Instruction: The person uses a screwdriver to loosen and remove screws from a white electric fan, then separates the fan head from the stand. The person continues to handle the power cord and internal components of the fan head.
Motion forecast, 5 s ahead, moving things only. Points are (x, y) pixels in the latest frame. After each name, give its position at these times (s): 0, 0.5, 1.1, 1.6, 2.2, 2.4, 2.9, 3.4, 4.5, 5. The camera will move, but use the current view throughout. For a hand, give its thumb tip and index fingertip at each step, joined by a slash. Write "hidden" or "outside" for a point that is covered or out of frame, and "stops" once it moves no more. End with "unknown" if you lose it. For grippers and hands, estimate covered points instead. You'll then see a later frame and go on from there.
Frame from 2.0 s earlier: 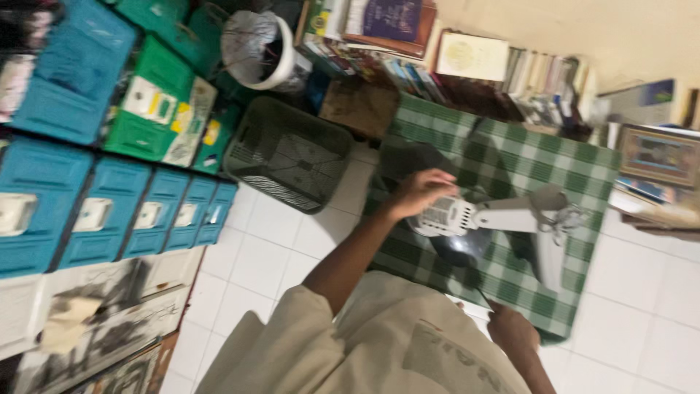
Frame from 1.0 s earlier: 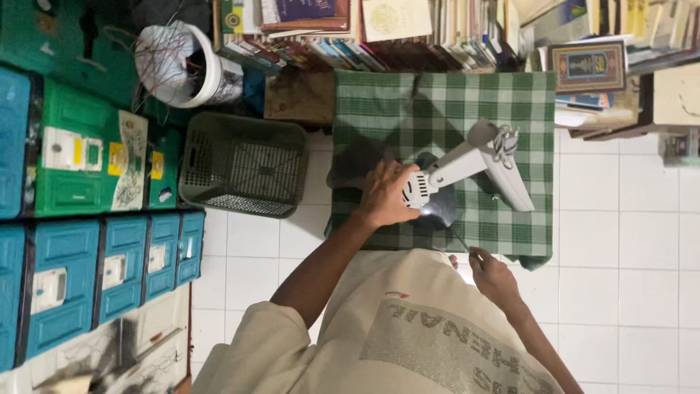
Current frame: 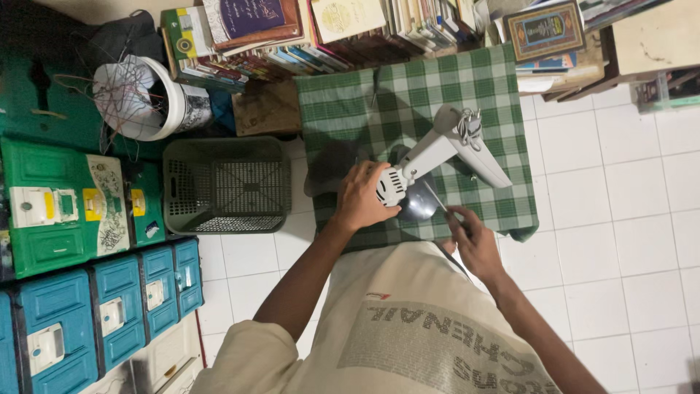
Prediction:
dark-handled screwdriver: (447, 211) (436, 204) (428, 191) (424, 187) (426, 198) (425, 201) stops
left hand: (396, 206)/(387, 164) (395, 208)/(388, 165) (393, 207)/(387, 165) (393, 206)/(384, 164) (417, 194)/(425, 185) (416, 198)/(424, 188) (418, 203)/(429, 192) (422, 204)/(431, 194) (420, 203)/(428, 193) (419, 207)/(425, 194)
right hand: (450, 222)/(449, 209) (436, 213)/(437, 199) (431, 202)/(430, 192) (426, 195)/(426, 178) (425, 210)/(444, 200) (425, 218)/(442, 213) (429, 227)/(437, 216) (441, 229)/(437, 213) (430, 226)/(444, 212) (431, 229)/(441, 212)

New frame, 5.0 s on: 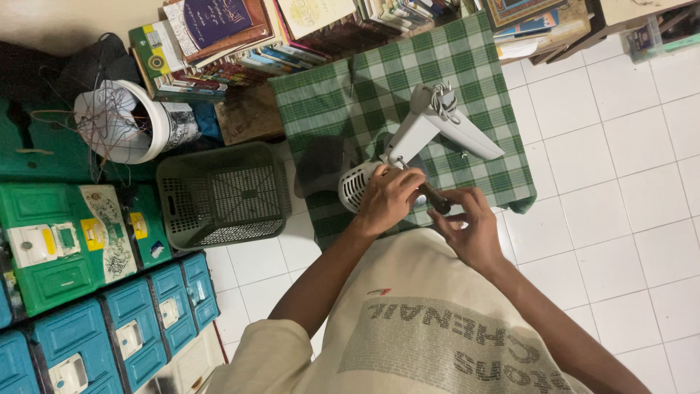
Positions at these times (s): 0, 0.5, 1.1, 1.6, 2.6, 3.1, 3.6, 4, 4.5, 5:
left hand: (418, 194)/(422, 180) (419, 194)/(423, 181) (422, 194)/(427, 181) (421, 197)/(428, 202) (426, 197)/(435, 200) (430, 195)/(438, 197) (425, 194)/(434, 197) stops
right hand: (433, 215)/(440, 196) (434, 217)/(443, 198) (434, 216)/(438, 199) (446, 221)/(435, 208) (433, 219)/(446, 206) stops

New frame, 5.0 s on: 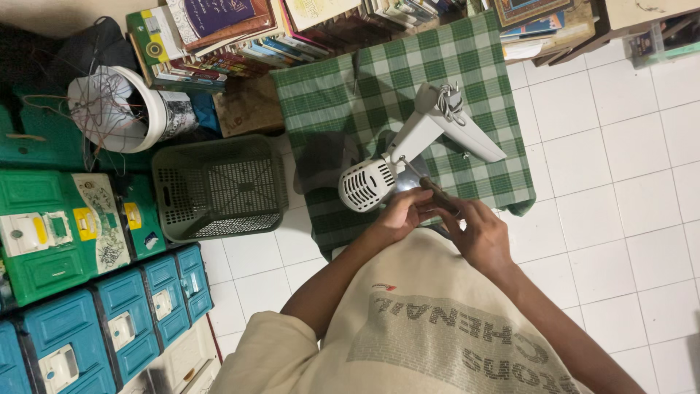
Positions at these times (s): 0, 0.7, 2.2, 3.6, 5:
white electric fan: (409, 143) (409, 143) (409, 143) (409, 143) (417, 180)
dark-handled screwdriver: (427, 184) (428, 184) (426, 186) (428, 184) (435, 229)
left hand: (425, 190)/(436, 193) (429, 190)/(441, 191) (429, 191)/(442, 189) (427, 184)/(440, 187) (416, 197)/(417, 171)
right hand: (439, 213)/(449, 197) (443, 214)/(451, 198) (440, 218)/(449, 201) (442, 210)/(448, 192) (433, 249)/(435, 238)

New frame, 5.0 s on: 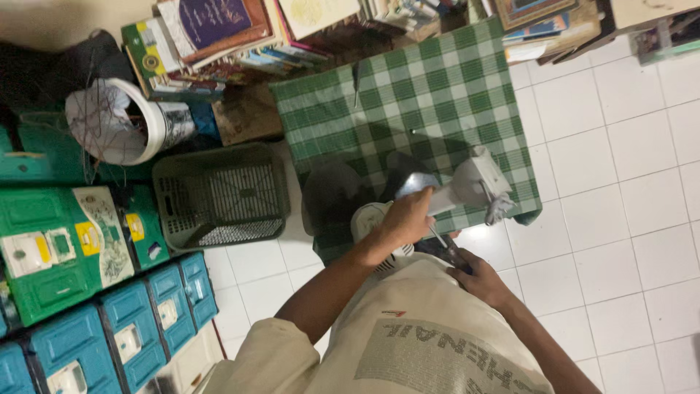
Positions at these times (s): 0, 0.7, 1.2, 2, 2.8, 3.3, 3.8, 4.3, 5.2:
white electric fan: (432, 205) (417, 199) (405, 189) (404, 184) (402, 185) (409, 187) (408, 185) (404, 183) (411, 186)
dark-handled screwdriver: (451, 251) (457, 235) (454, 220) (463, 222) (463, 219) (464, 222) (461, 223) (463, 223) (465, 229)
left hand: (431, 220)/(430, 193) (427, 214)/(415, 185) (415, 209)/(403, 184) (405, 200)/(395, 196) (402, 197)/(389, 199) (415, 210)/(400, 197) (411, 207)/(397, 193) (409, 204)/(388, 194) (412, 206)/(389, 198)
right hand: (450, 272)/(451, 259) (464, 250)/(462, 237) (465, 233)/(475, 220) (477, 229)/(474, 224) (465, 227)/(477, 221) (464, 232)/(474, 222) (461, 235)/(470, 225) (465, 238)/(466, 226) (464, 240)/(476, 238)

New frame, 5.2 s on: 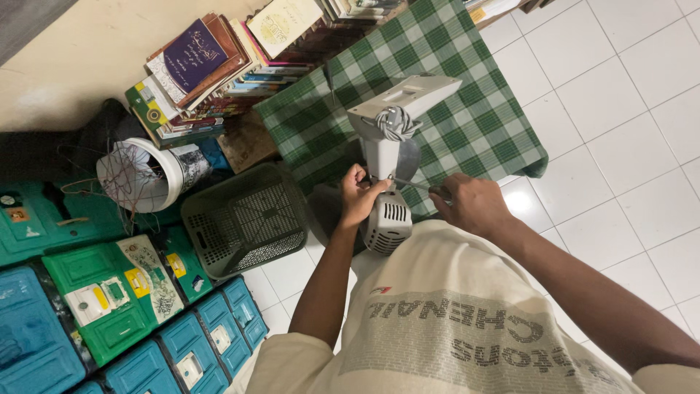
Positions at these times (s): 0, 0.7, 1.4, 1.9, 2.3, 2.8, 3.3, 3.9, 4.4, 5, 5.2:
white electric fan: (383, 162) (385, 162) (384, 161) (388, 157) (389, 156) (389, 156) (393, 157) (393, 157) (399, 159) stops
dark-handled screwdriver: (433, 189) (434, 191) (434, 189) (414, 177) (407, 174) (403, 173) (401, 173) (401, 175) (414, 170) stops
left hand: (387, 180)/(364, 178) (388, 184)/(365, 183) (388, 182)/(365, 184) (391, 180)/(367, 180) (389, 182)/(369, 182) (389, 184)/(368, 182) (393, 184)/(370, 183) (392, 185)/(382, 171) (399, 185)/(389, 174) (396, 186)/(373, 179) (398, 185)/(375, 179)
right hand: (434, 200)/(447, 196) (434, 200)/(442, 193) (435, 200)/(444, 185) (398, 184)/(410, 182) (396, 179)/(405, 176) (398, 180)/(406, 180) (401, 180)/(405, 176) (405, 182)/(406, 175) (408, 178)/(410, 176) (407, 180)/(414, 182) (407, 181)/(415, 183)

